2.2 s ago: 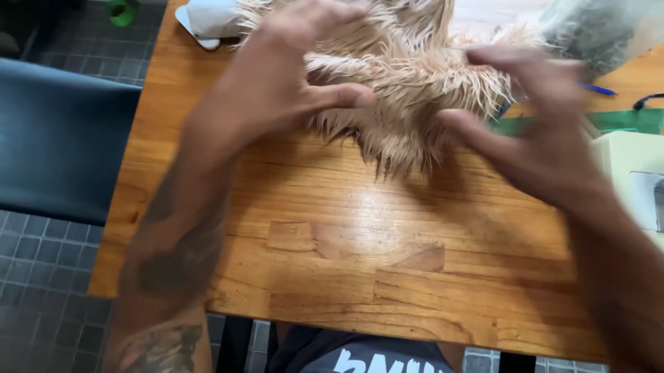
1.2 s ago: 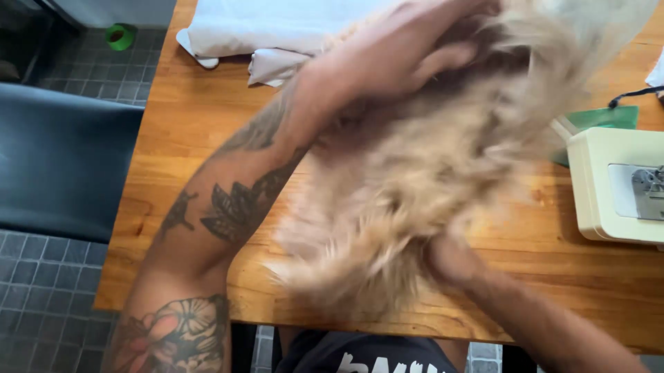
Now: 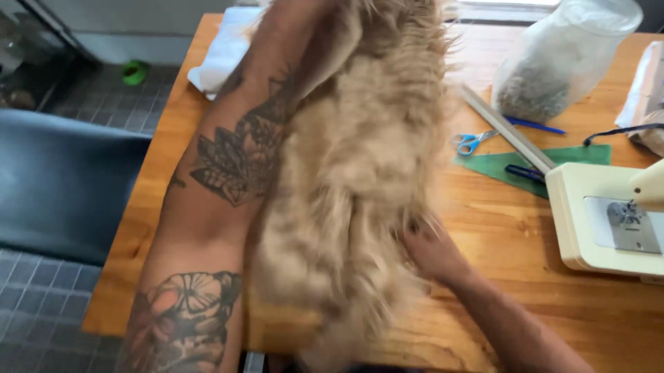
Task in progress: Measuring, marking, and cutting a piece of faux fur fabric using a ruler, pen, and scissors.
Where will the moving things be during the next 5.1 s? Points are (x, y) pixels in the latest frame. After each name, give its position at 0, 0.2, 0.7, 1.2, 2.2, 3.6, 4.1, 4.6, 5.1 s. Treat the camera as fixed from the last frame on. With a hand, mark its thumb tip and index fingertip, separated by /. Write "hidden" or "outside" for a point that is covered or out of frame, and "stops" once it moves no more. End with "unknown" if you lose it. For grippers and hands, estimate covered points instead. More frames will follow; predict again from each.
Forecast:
beige faux fur fabric: (358, 166) (347, 170) (361, 172) (339, 178) (353, 167) (376, 193) (306, 249) (301, 270) (300, 249)
left hand: (353, 58)/(328, 19) (359, 81)/(338, 21) (288, 160)/(246, 142) (198, 125)/(210, 117) (365, 190)/(381, 194) (382, 224)/(378, 212) (40, 257)/(55, 263) (284, 227)/(274, 206) (85, 170)/(100, 176)
right hand: (398, 232)/(395, 227) (398, 207)/(400, 206) (452, 205)/(465, 202) (404, 273)/(390, 251) (368, 227)/(378, 202) (406, 209)/(409, 215) (525, 273)/(520, 267) (306, 261)/(322, 221) (523, 151)/(492, 209)

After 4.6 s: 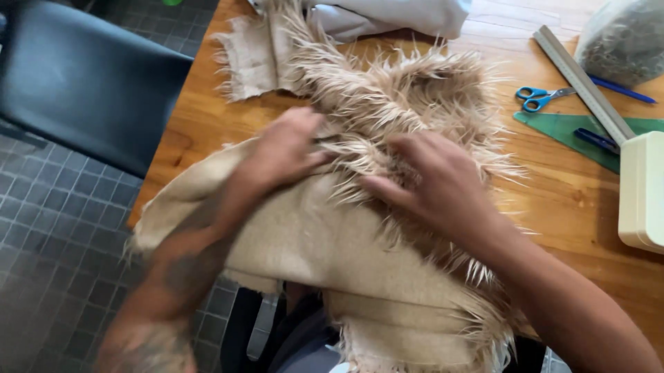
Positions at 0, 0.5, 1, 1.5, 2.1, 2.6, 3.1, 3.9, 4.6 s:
beige faux fur fabric: (353, 197) (359, 174) (362, 185) (368, 177) (358, 135) (357, 130) (361, 143) (362, 150) (359, 153)
left hand: (335, 156)/(327, 133) (148, 59)/(161, 69) (284, 108)/(260, 94) (249, 80)/(264, 83) (335, 47)/(331, 33) (346, 102)/(355, 44) (215, 214)/(238, 201) (310, 119)/(289, 69) (340, 220)/(339, 176)
right hand: (364, 186)/(386, 147) (636, 101)/(576, 164) (477, 133)/(509, 92) (507, 151)/(492, 153) (432, 132)/(434, 106) (463, 204)/(444, 172) (521, 302)/(519, 266) (453, 177)/(468, 131) (406, 266)/(410, 215)

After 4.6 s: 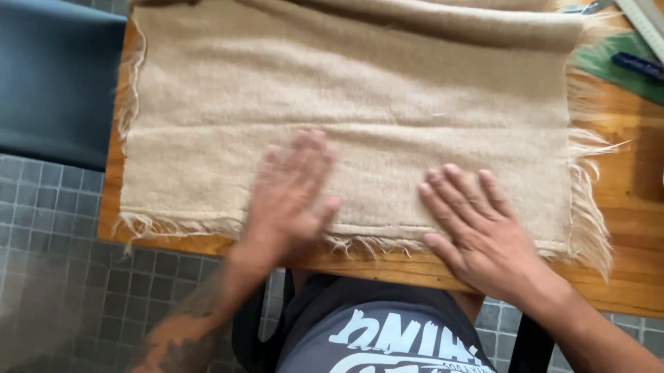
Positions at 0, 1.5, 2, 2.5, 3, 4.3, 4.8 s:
beige faux fur fabric: (353, 114) (349, 106) (356, 102) (346, 83) (349, 82) (363, 106) (363, 106)
white triangular scale ruler: (643, 23) (643, 23) (643, 23) (643, 23) outside (510, 202) (500, 202)
left hand: (340, 196)/(332, 145) (321, 213)/(303, 149) (247, 118)/(202, 64) (419, 117)/(430, 49) (438, 73)/outside (350, 214)/(351, 202) (333, 204)/(336, 204)
right hand: (422, 240)/(421, 181) (479, 193)/(515, 91) (475, 152)/(520, 84) (542, 57)/(545, 49) (658, 20)/outside (586, 210)/(588, 203) (591, 217)/(587, 211)

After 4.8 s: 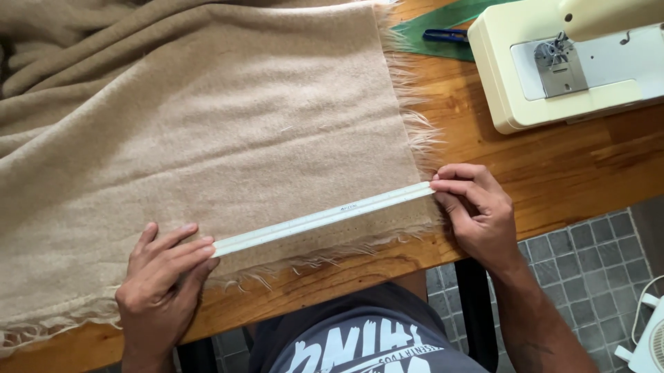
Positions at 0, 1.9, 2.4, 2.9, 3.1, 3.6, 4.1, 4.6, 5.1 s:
white triangular scale ruler: (323, 219) (328, 215) (327, 218) (324, 224) (337, 220) (311, 224) (305, 218) (269, 103) (298, 123)
blue pen: hidden hidden hidden (426, 139) (411, 181) (419, 208) (418, 206) (419, 198) (413, 93)
left hand: (212, 255)/(213, 254) (161, 242)/(155, 223) (226, 249)/(219, 238) (217, 250)/(214, 256) (211, 256)/(209, 262) (205, 255)/(206, 263) (209, 255)/(199, 231) (264, 203)/(248, 148) (290, 144)/(303, 115)

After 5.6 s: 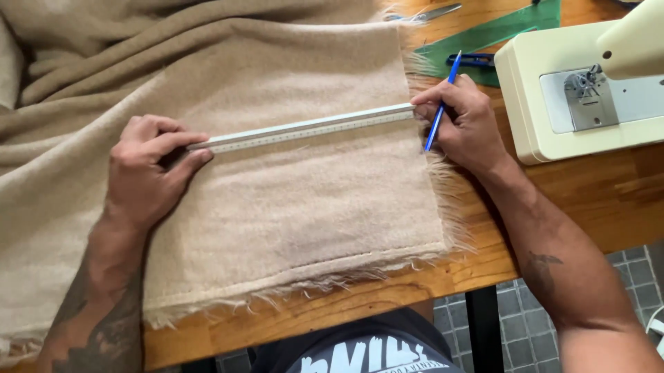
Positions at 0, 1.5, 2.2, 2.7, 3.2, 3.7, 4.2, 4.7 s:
beige faux fur fabric: (213, 145) (213, 145) (213, 145) (213, 145) (213, 145) (213, 145) (255, 156) (229, 150)
white triangular scale ruler: (303, 128) (322, 116) (318, 118) (321, 120) (320, 118) (294, 121) (194, 140) (149, 202)
blue pen: (443, 102) (455, 93) (353, 130) (278, 137) (274, 138) (294, 189) (399, 189) (321, 151)
left hand: (209, 148)/(202, 136) (204, 134)/(202, 130) (218, 135)/(214, 133) (221, 137)/(211, 138) (219, 138)/(209, 140) (188, 122)/(188, 121) (79, 161)/(84, 162) (37, 221)/(38, 222)
right hand: (422, 106)/(413, 104) (433, 97)/(428, 90) (320, 137)/(313, 124) (252, 143)/(247, 136) (251, 141)/(245, 135) (279, 189)/(255, 176) (375, 233)/(377, 175) (304, 169)/(289, 145)

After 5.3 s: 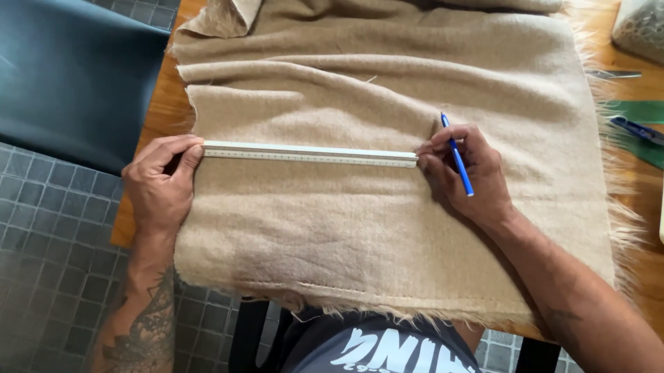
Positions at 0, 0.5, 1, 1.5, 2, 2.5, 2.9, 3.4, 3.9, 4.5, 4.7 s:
beige faux fur fabric: (389, 150) (389, 150) (389, 150) (389, 150) (389, 150) (389, 150) (389, 150) (389, 150) (366, 140) (366, 132) (387, 136)
white triangular scale ruler: (309, 154) (308, 155) (318, 153) (324, 154) (318, 154) (312, 154) (310, 155) (312, 158) (528, 115) (593, 177) (572, 171)
blue pen: (458, 154) (453, 157) (460, 152) (463, 152) (455, 152) (447, 155) (437, 158) (437, 171) (638, 260) (660, 324) outside
left hand: (203, 142)/(203, 142) (203, 144)/(203, 142) (182, 141)/(188, 125) (194, 156)/(205, 129) (206, 150)/(207, 136) (201, 145)/(205, 139) (206, 148)/(205, 141) (203, 149)/(204, 140) (373, 193)/(382, 145) (393, 159)/(400, 85) (431, 163)/(432, 79)
right hand: (418, 156)/(432, 142) (418, 161)/(431, 142) (428, 161)/(442, 138) (430, 159)/(446, 137) (426, 161)/(438, 137) (423, 158)/(432, 140) (411, 160)/(419, 142) (426, 164)/(426, 157) (601, 225)/(624, 226) (634, 286)/(655, 297) outside

